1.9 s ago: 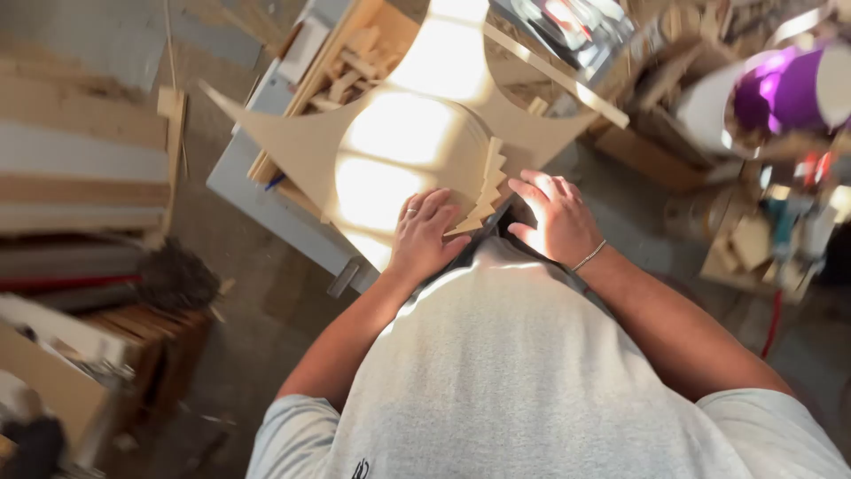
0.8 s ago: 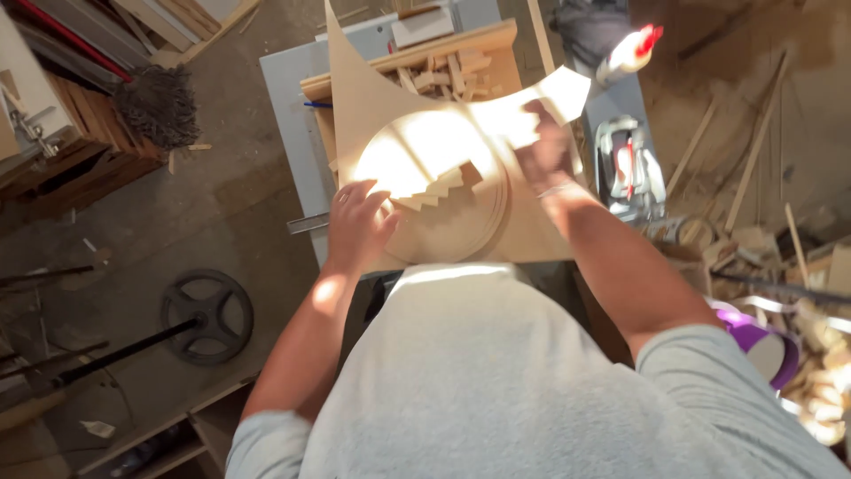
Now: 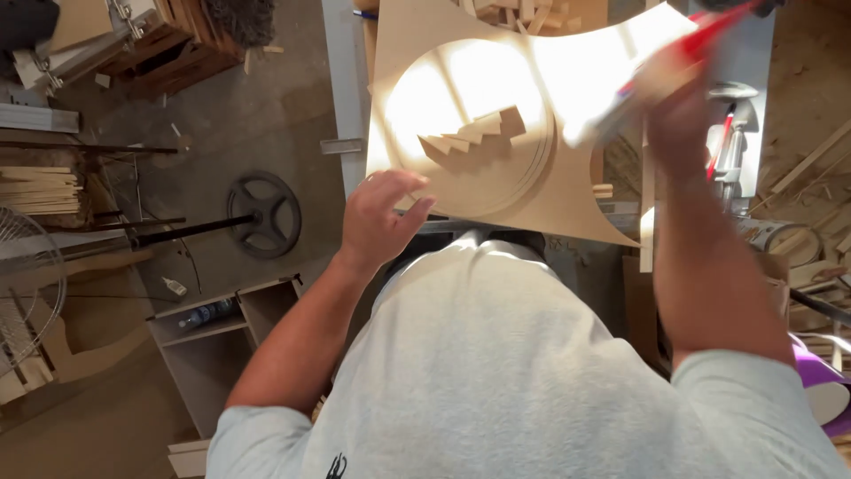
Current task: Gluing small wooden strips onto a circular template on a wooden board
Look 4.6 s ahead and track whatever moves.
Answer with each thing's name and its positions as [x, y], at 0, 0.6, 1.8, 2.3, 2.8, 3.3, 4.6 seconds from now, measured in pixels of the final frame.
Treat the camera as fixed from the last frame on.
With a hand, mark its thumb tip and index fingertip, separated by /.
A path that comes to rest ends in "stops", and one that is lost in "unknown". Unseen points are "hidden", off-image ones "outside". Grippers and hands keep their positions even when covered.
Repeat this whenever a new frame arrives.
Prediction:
white glue bottle with red nozzle: [645, 82] [609, 241] [483, 228] [438, 212] [436, 210] [436, 210] [553, 198]
left hand: [429, 196]/[425, 189] [430, 79]/[421, 40] [373, 58]/[379, 46] [362, 212]/[351, 210] [377, 216]/[364, 216] stops
right hand: [631, 82]/[671, 62] [591, 268]/[635, 243] [481, 238]/[511, 223] [430, 219]/[466, 209] [433, 222]/[455, 204] [432, 220]/[453, 207] [548, 206]/[585, 200]

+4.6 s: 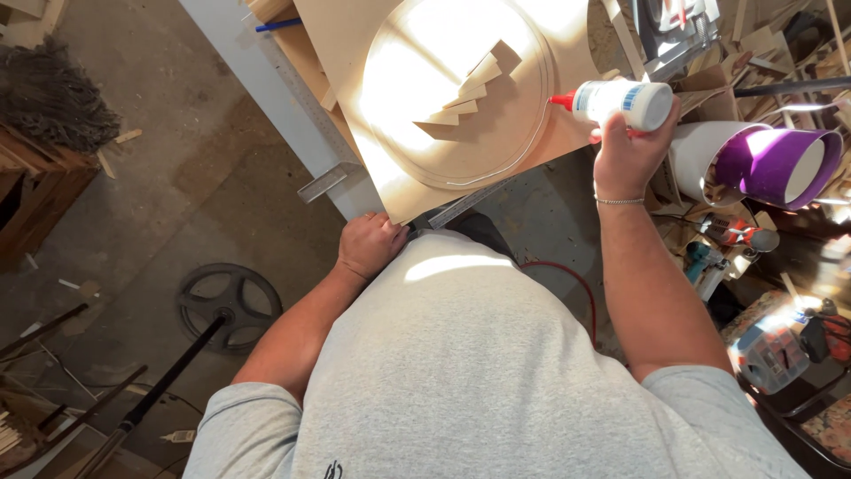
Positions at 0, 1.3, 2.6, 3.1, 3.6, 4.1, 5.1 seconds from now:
white glue bottle with red nozzle: [616, 104] [598, 129] [571, 153] [558, 167] [544, 173] [529, 181] [487, 174]
right hand: [605, 116]/[651, 88] [594, 137]/[626, 113] [559, 160]/[588, 140] [543, 172]/[569, 152] [532, 178]/[555, 157] [516, 186]/[536, 166] [475, 183]/[497, 158]

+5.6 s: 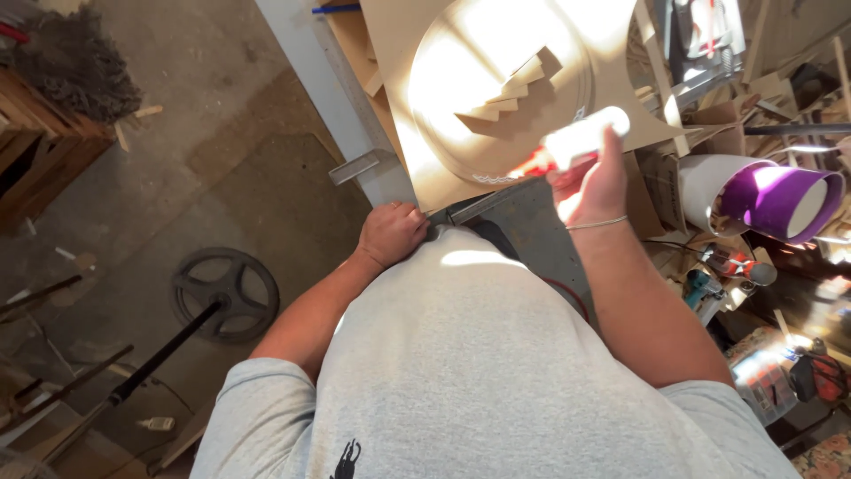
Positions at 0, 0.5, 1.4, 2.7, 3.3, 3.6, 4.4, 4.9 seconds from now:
white glue bottle with red nozzle: [578, 142] [575, 158] [583, 174] outside [635, 8] stops
small tapered wooden strip: [481, 114] [481, 114] [481, 114] [481, 114] [481, 114] [481, 114] [479, 114] [483, 153]
left hand: [428, 222]/[413, 227] [426, 218]/[412, 225] [427, 220]/[411, 225] [419, 203]/[410, 216] [405, 195]/[398, 206] [415, 199]/[404, 208] [462, 153]/[452, 125] [465, 150]/[462, 152]
right hand: [605, 130]/[582, 131] [582, 154]/[603, 142] [580, 183]/[609, 157] [624, 33]/[629, 2] [574, 62]/[592, 63] [557, 181]/[562, 184] [493, 126]/[492, 119] [494, 158]/[506, 155]

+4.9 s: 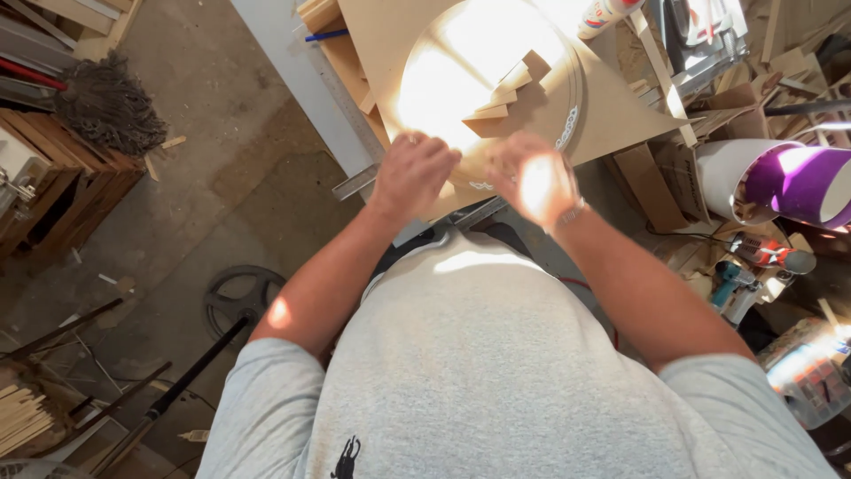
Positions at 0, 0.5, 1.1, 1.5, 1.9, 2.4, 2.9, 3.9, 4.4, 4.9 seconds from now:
small tapered wooden strip: [473, 162] [483, 193] [487, 190] [488, 189] stops
small tapered wooden strip: [488, 113] [488, 113] [488, 113] [488, 113] [488, 113] [488, 113] [488, 113] [486, 127] [503, 159] [504, 185]
left hand: [455, 161]/[453, 163] [472, 187]/[473, 174] [475, 182]/[468, 168] [471, 181]/[469, 168] [475, 188]/[477, 175] [478, 195]/[482, 176] [479, 195]/[483, 176] [475, 194]/[477, 173] [492, 183]/[475, 158] [494, 187]/[477, 167]
right hand: [484, 167]/[498, 162] [497, 210]/[498, 198] [502, 203]/[505, 194] [502, 202]/[505, 194] [502, 200]/[505, 193] [504, 199]/[505, 192] [501, 199]/[506, 190] [504, 130]/[512, 123] [515, 170]/[527, 169] [515, 194]/[519, 184]

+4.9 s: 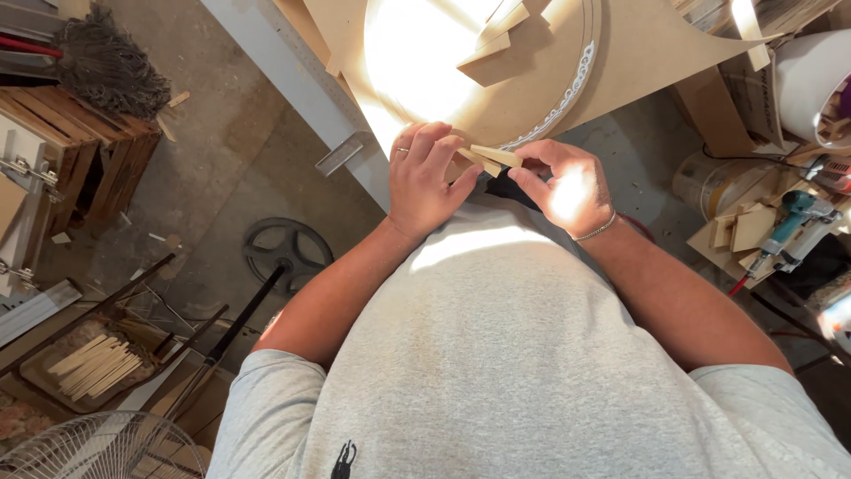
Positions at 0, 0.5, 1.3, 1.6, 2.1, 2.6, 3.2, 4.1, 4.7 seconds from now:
small tapered wooden strip: [488, 48] [488, 48] [488, 48] [488, 48] [488, 48] [488, 48] [480, 70] [513, 122] [526, 149]
left hand: [482, 164]/[461, 141] [483, 162]/[457, 149] [485, 193]/[483, 171] [487, 195]/[487, 171] [487, 195]/[486, 170] [479, 192]/[467, 194] [467, 185]/[459, 187] [491, 114]/[485, 140] [473, 139]/[459, 115]
right hand: [510, 167]/[514, 155] [511, 167]/[515, 154] [513, 172]/[519, 152] [513, 171]/[517, 155] [517, 167]/[519, 157] [537, 106]/[543, 90] [509, 64]/[515, 72] [533, 125]/[549, 121] [546, 158]/[549, 144]

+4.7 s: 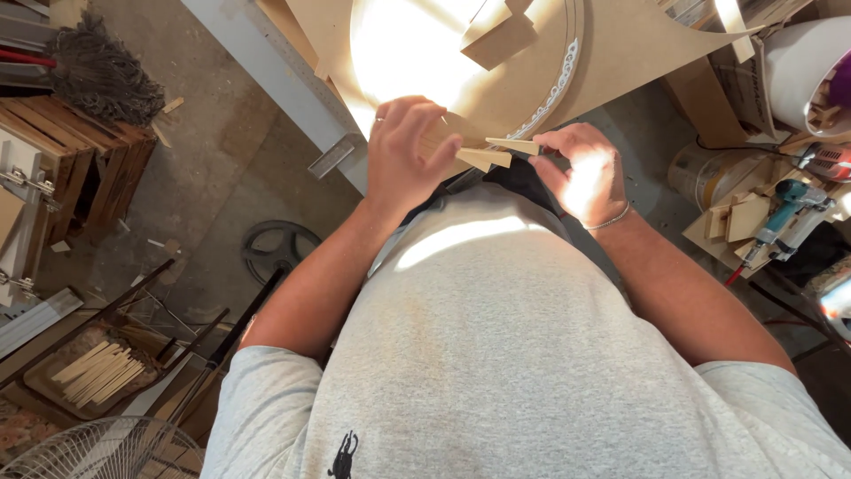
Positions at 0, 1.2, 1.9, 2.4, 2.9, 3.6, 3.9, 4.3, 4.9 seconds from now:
small tapered wooden strip: [515, 145] [503, 149] [505, 150] [495, 150] [483, 147] stops
left hand: [460, 137]/[445, 114] [485, 156]/[465, 148] [484, 149]/[472, 150] [478, 160]/[468, 144] [466, 159]/[456, 149] [468, 158]/[454, 150] [468, 158]/[453, 152] [469, 158]/[454, 151] [470, 158]/[445, 151]
right hand: [534, 154]/[536, 139] [525, 158]/[526, 138] [521, 161]/[522, 138] [501, 174]/[510, 144] [494, 158]/[493, 154] [494, 151]/[493, 155] stops

